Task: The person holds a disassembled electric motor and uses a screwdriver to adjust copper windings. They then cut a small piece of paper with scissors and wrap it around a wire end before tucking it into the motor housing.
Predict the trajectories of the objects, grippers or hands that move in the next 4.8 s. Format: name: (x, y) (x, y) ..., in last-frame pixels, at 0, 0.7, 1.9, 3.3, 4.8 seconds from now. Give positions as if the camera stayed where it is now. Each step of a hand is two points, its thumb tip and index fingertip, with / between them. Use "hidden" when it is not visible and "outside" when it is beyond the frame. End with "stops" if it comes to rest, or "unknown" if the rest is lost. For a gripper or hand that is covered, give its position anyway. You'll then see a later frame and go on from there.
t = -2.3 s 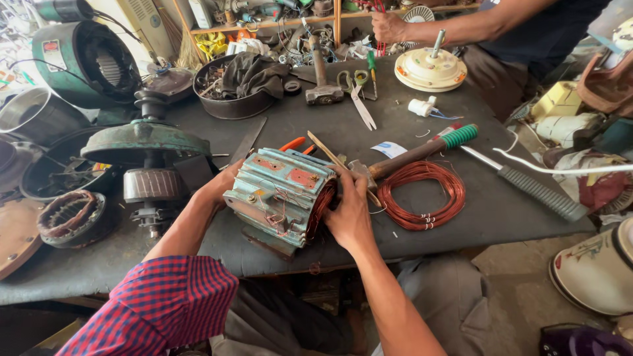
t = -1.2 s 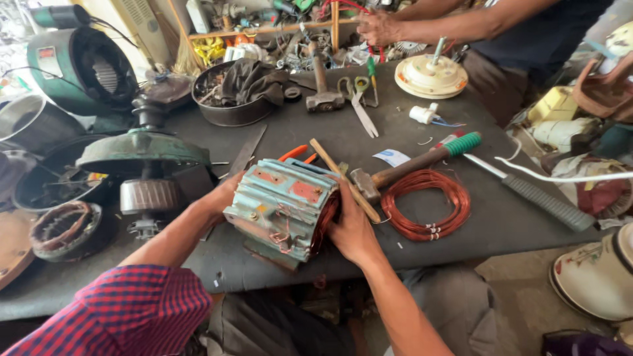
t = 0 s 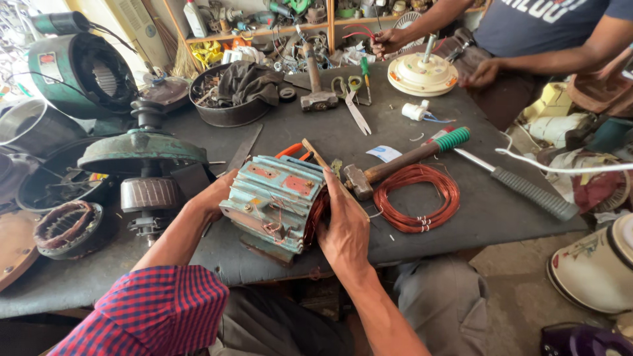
teal motor housing with copper windings: (277, 205) (323, 191) (333, 198) (231, 212) (169, 198)
left hand: (261, 189)/(269, 178) (308, 173)/(312, 158) (312, 178)/(317, 164) (173, 164)/(197, 161) (116, 147)/(159, 170)
right hand: (318, 216)/(332, 169) (361, 198)/(386, 156) (394, 203)/(377, 160) (279, 231)/(286, 184) (198, 230)/(206, 218)

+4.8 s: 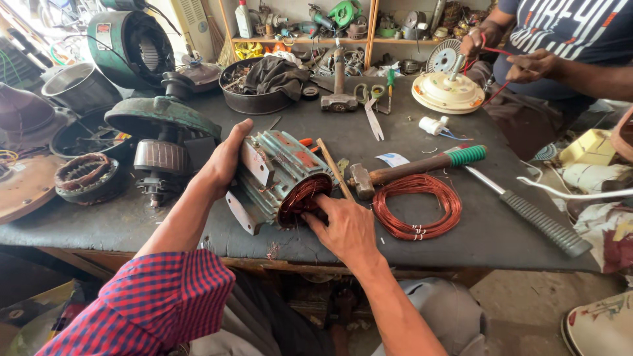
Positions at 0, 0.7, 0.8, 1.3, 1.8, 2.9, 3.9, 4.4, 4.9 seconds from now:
teal motor housing with copper windings: (281, 179) (282, 176) (284, 177) (293, 176) (298, 177) (324, 180) (328, 191) (334, 197) (332, 191)
left hand: (246, 121)/(269, 151) (250, 119)/(270, 148) (251, 119)/(272, 149) (267, 123)/(303, 143) (274, 127)/(306, 147) (294, 118)/(309, 150) (278, 143)/(306, 157) (279, 156)/(310, 165) (277, 151)/(309, 158)
right hand: (306, 215)/(315, 206) (307, 214)/(314, 205) (308, 214)/(315, 205) (311, 213)/(324, 204) (317, 214)/(331, 207) (350, 221)/(350, 208) (472, 183)/(469, 173) (474, 189)/(471, 178) (411, 213)/(416, 194)

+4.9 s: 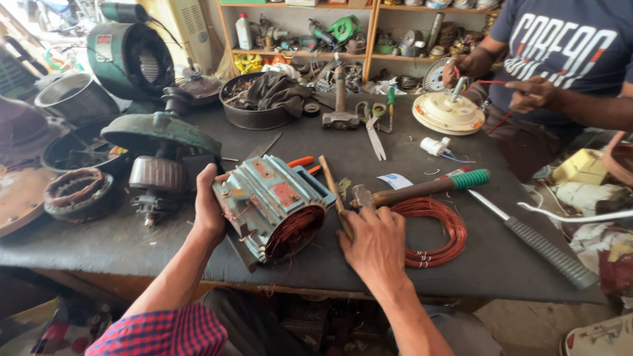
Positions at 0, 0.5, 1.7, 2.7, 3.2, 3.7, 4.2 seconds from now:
teal motor housing with copper windings: (269, 209) (246, 196) (189, 187) (185, 184) (188, 183) (201, 187) (211, 193)
left hand: (207, 168)/(248, 174) (173, 158)/(219, 162) (127, 154)/(165, 157) (134, 155)/(165, 158) (136, 155)/(171, 158) (131, 157)/(176, 161) (139, 163)/(184, 164)
right hand: (339, 234)/(345, 214) (290, 225)/(292, 216) (199, 222)/(207, 216) (193, 210)/(195, 218) (198, 217)/(203, 218) (237, 194)/(235, 190) (380, 147)/(378, 144)

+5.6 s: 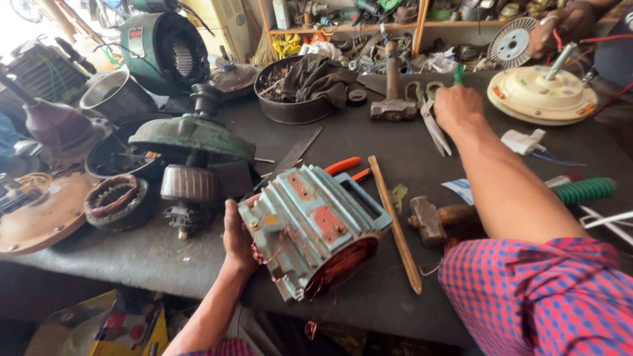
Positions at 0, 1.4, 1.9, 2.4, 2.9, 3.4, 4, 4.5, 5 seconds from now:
teal motor housing with copper windings: (311, 231) (277, 191) (279, 191) (280, 191) (278, 189) (278, 189) (285, 182) (294, 182) (301, 183)
yellow-handled screwdriver: hidden (335, 269) (319, 283) (307, 280) (296, 276) (296, 275) (359, 236) (331, 245) (329, 242)
left hand: (226, 203)/(268, 194) (202, 164)/(247, 164) (204, 165)/(249, 164) (203, 166)/(248, 165) (201, 162)/(246, 162) (202, 158)/(249, 158) (213, 151)/(253, 148) (220, 150)/(260, 151) (228, 150)/(267, 151)
right hand: (441, 97)/(440, 98) (312, 261)/(312, 252) (300, 271)/(290, 260) (301, 276)/(282, 264) (290, 275)/(283, 268) (290, 272)/(285, 268) (365, 240)/(348, 232) (339, 268)/(334, 222) (318, 245)/(314, 215)

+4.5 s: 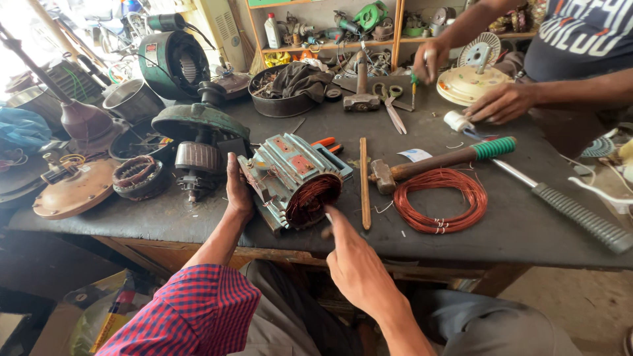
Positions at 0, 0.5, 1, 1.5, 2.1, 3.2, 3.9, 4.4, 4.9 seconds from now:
teal motor housing with copper windings: (293, 181) (299, 181) (302, 182) (302, 178) (310, 179) (340, 179) (354, 178) (355, 186) (327, 193)
yellow-handled screwdriver: (327, 229) (327, 227) (326, 222) (330, 219) (391, 195) hidden hidden (411, 215) (411, 215)
small white paper strip: hidden hidden hidden hidden hidden hidden hidden (429, 217) (414, 155)
left hand: (227, 153)/(261, 155) (234, 152)/(268, 154) (237, 152)/(271, 156) (239, 150)/(273, 149) (247, 148)/(280, 153) (279, 148)/(308, 149) (294, 141)/(317, 150) (291, 155)/(315, 161) (259, 163)/(292, 165)
right hand: (335, 248)/(330, 208) (317, 228)/(312, 203) (319, 225)/(320, 204) (325, 223)/(323, 201) (378, 184)/(377, 179) (355, 212)/(360, 203) (370, 204)/(370, 196) (452, 229)/(451, 217) (438, 143)/(428, 130)

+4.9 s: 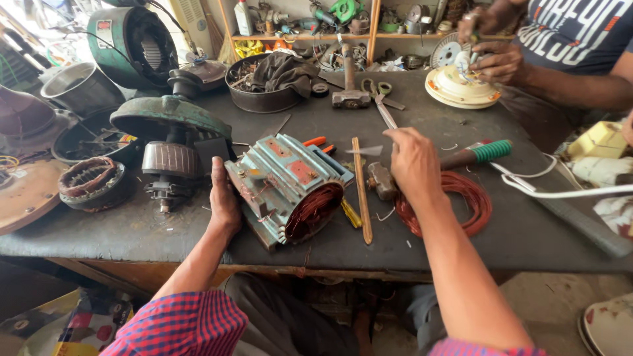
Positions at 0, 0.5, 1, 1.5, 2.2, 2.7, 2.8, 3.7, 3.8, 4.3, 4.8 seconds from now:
teal motor housing with copper windings: (287, 189) (258, 190) (243, 186) (237, 184) (236, 184) (243, 181) (244, 182) (249, 190) (250, 194) (251, 210) (249, 214)
yellow-handled screwdriver: (349, 212) (323, 205) (289, 213) (264, 214) (280, 220) (334, 150) (330, 150) (339, 145) stops
small white paper strip: (364, 151) (308, 148) stops
left hand: (213, 159)/(250, 161) (179, 162)/(228, 160) (162, 157)/(213, 158) (158, 153)/(208, 155) (157, 153)/(206, 156) (163, 151)/(209, 153) (166, 152)/(210, 152) (173, 163)/(216, 164) (171, 167)/(214, 164) (174, 180)/(213, 178) (175, 182)/(215, 182)
right hand: (393, 139)/(384, 126) (326, 217)/(330, 197) (293, 218)/(296, 210) (269, 217)/(272, 213) (282, 221)/(283, 219) (345, 150)/(347, 145) (337, 155)/(338, 143) (270, 235)/(265, 222) (271, 238)/(267, 226) (284, 257)/(271, 245) (289, 260)/(280, 250)

